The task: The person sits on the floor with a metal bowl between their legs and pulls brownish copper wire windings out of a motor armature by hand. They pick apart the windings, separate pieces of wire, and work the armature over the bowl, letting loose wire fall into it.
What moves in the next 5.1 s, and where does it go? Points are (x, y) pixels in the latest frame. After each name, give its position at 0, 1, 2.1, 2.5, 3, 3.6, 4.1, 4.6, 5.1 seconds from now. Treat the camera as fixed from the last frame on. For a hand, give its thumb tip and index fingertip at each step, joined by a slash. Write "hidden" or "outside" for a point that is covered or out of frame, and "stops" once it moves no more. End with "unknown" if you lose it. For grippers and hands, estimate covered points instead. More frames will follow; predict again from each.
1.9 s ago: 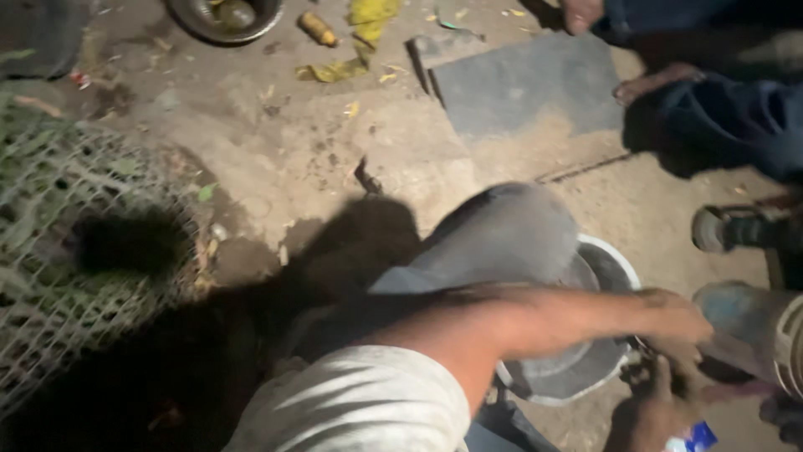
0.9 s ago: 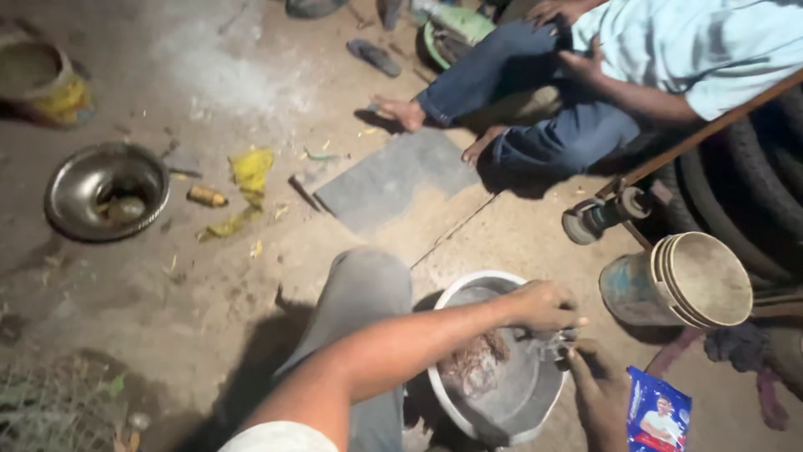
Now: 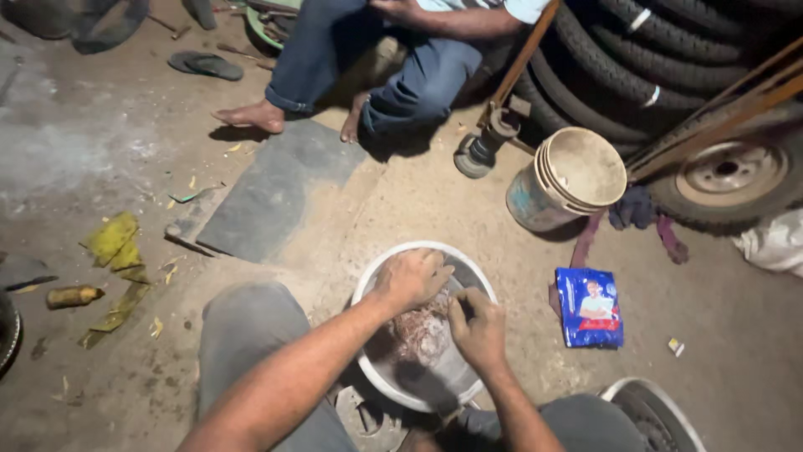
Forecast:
small metal motor armature: (439, 284) (429, 295) (430, 304) (427, 298) (421, 292) (424, 289) (430, 299) (424, 288) (420, 284)
left hand: (454, 265)/(440, 261) (438, 276)/(426, 275) (444, 287)/(429, 287) (439, 279)/(427, 285) (435, 263)/(421, 269) (441, 271)/(422, 276) (446, 282)/(434, 284) (439, 264)/(421, 269) (435, 259)/(420, 264)
right hand: (458, 298)/(460, 298) (451, 308)/(453, 310) (446, 305)/(446, 298) (445, 302)/(443, 295) (449, 306)/(448, 299) (464, 300)/(464, 285) (450, 304)/(450, 299) (455, 306)/(455, 302) (459, 305)/(459, 298)

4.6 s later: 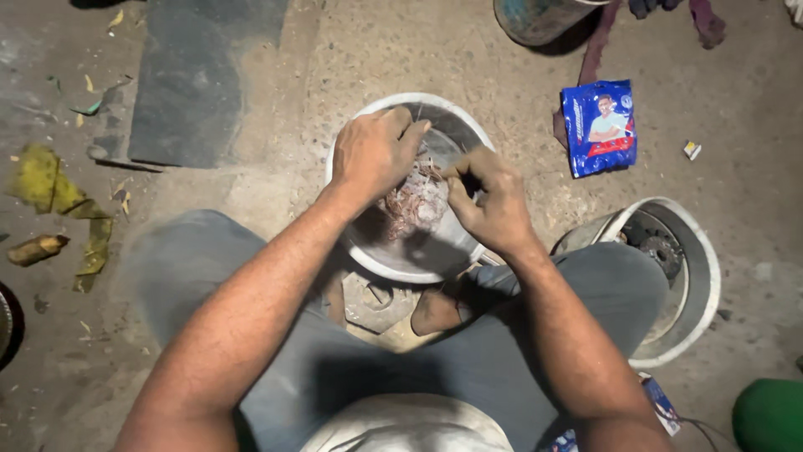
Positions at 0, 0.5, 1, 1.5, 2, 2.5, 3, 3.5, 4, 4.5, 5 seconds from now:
small metal motor armature: (410, 161) (404, 157) (419, 163) (412, 157) (414, 157) (411, 155) (424, 166) (411, 151) (408, 142) (424, 144) (409, 145)
left hand: (425, 123)/(401, 135) (417, 117)/(398, 129) (430, 122)/(408, 136) (427, 118)/(407, 127) (427, 120)/(409, 137) (423, 119)/(401, 133) (439, 135)/(420, 148) (423, 113)/(409, 121) (426, 130)/(418, 133) (422, 140)/(426, 121) (435, 148)/(418, 149)
right hand: (456, 176)/(455, 171) (461, 172)/(459, 163) (445, 185)/(443, 162) (461, 178)/(459, 174) (462, 170)/(461, 170) (460, 169)/(459, 144) (471, 164)/(465, 163) (477, 176)/(468, 166) (491, 158)/(490, 152) (457, 171)/(452, 150) (479, 165)/(475, 158)

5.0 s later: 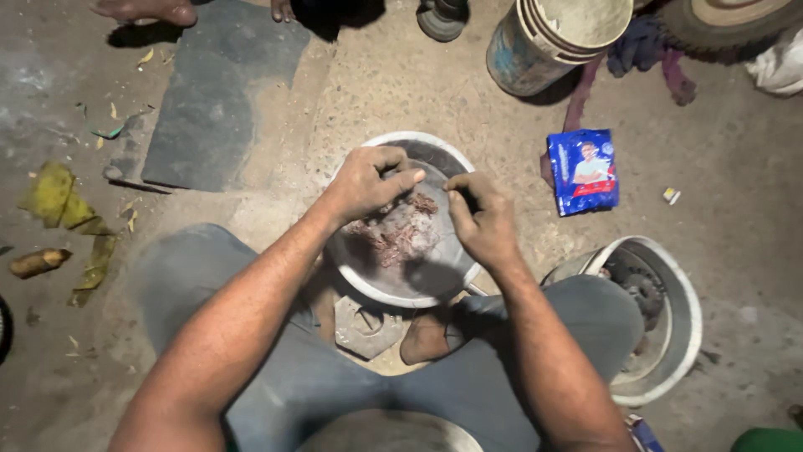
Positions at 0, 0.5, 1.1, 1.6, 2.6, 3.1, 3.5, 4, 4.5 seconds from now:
small metal motor armature: (394, 173) (315, 173) (296, 223) (300, 227) (307, 234) stops
bundle of copper wire: hidden hidden hidden hidden (539, 263) (477, 225) (488, 242) (462, 217) (443, 238)
left hand: (418, 177)/(403, 178) (323, 145)/(313, 150) (306, 218)/(304, 204) (344, 207)/(340, 207) (539, 319)/(559, 218) (484, 228)/(482, 226) (506, 242)/(514, 227) (480, 179)/(482, 175) (436, 236)/(427, 218)
right hand: (456, 194)/(452, 187) (505, 183)/(501, 175) (492, 196)/(484, 186) (406, 166)/(405, 142) (550, 230)/(558, 252) (644, 253)/(628, 261) (664, 254)/(663, 242) (439, 261)/(427, 234) (439, 245)/(442, 229)

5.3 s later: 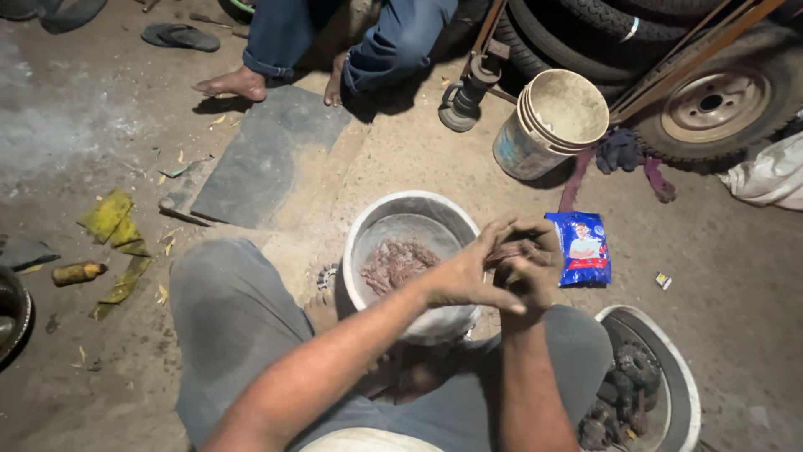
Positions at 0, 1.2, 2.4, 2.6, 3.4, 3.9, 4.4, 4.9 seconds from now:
bundle of copper wire: (512, 255) (425, 248) (393, 249) (392, 263) (423, 231) (415, 221) (392, 198) (376, 194)
left hand: (515, 309)/(512, 207) (428, 265)/(432, 241) (392, 271)/(409, 224) (404, 270)/(417, 258) (435, 213)/(419, 223) (435, 215)/(427, 217) (411, 188)/(392, 186) (382, 164)/(383, 156)
right hand: (517, 260)/(526, 228) (447, 252)/(454, 247) (389, 266)/(390, 232) (393, 245)/(415, 212) (443, 219)/(428, 226) (432, 217)/(426, 192) (421, 208)/(405, 199) (400, 211)/(405, 209)

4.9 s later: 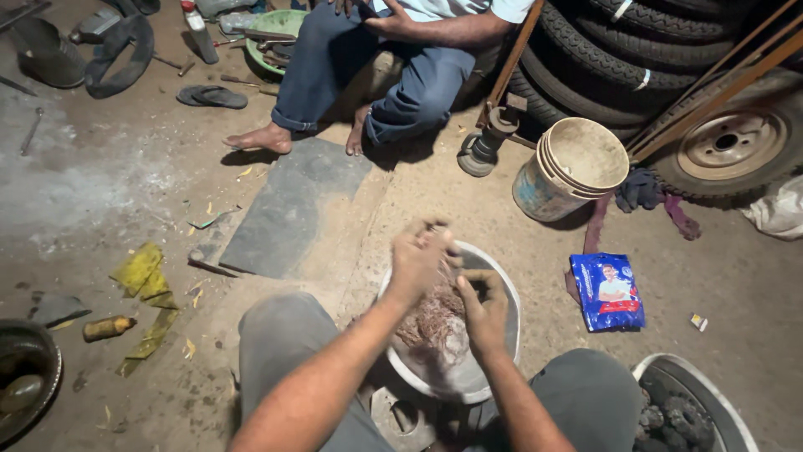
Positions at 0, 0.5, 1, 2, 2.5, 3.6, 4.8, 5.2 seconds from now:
bundle of copper wire: (439, 266) (440, 276) (433, 274) (452, 273) (433, 299) (438, 298) (481, 342) (439, 277)
left hand: (448, 238)/(449, 230) (460, 261)/(450, 237) (453, 255)/(454, 263) (433, 250)/(452, 265) (453, 274)/(438, 279) (423, 260)/(418, 273) (489, 324)/(492, 307) (438, 247)/(438, 234)
right hand: (462, 282)/(464, 278) (458, 298)/(447, 321) (439, 318)/(436, 295) (438, 324)/(436, 323) (491, 317)/(486, 305) (463, 339)/(461, 341) (515, 337)/(506, 321) (428, 349)/(418, 336)

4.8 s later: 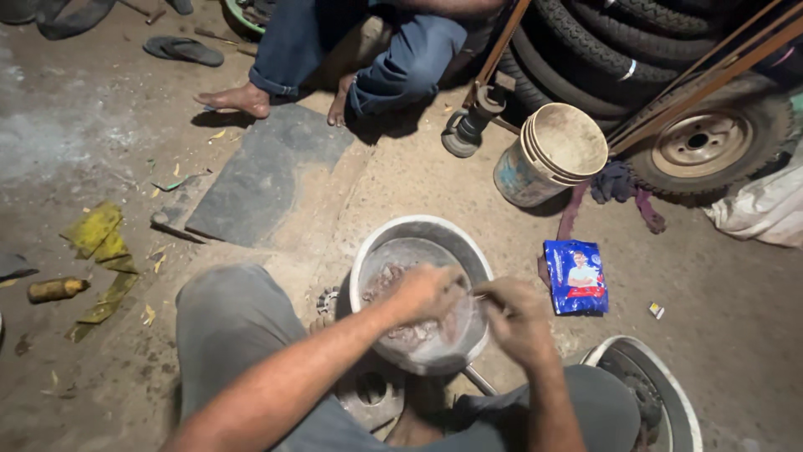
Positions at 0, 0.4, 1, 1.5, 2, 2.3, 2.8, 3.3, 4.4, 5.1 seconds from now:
bundle of copper wire: (452, 308) (416, 241) (412, 248) (412, 241) (403, 222) (456, 294) (466, 301) (445, 291) (427, 309) (443, 297)
left hand: (461, 290)/(466, 274) (416, 211)/(417, 199) (427, 220)/(425, 208) (422, 223)/(415, 202) (406, 200)/(396, 193) (452, 260)/(453, 248) (467, 266)/(466, 257) (452, 259)/(457, 254) (436, 275)/(441, 273) (446, 275)/(462, 266)
right hand: (485, 304)/(477, 288) (400, 313)/(390, 300) (422, 314)/(412, 304) (423, 303)/(423, 294) (402, 332)/(401, 342) (466, 276)/(465, 269) (454, 281)/(454, 278) (479, 264)/(477, 268) (438, 309)/(444, 292) (458, 289)/(459, 285)

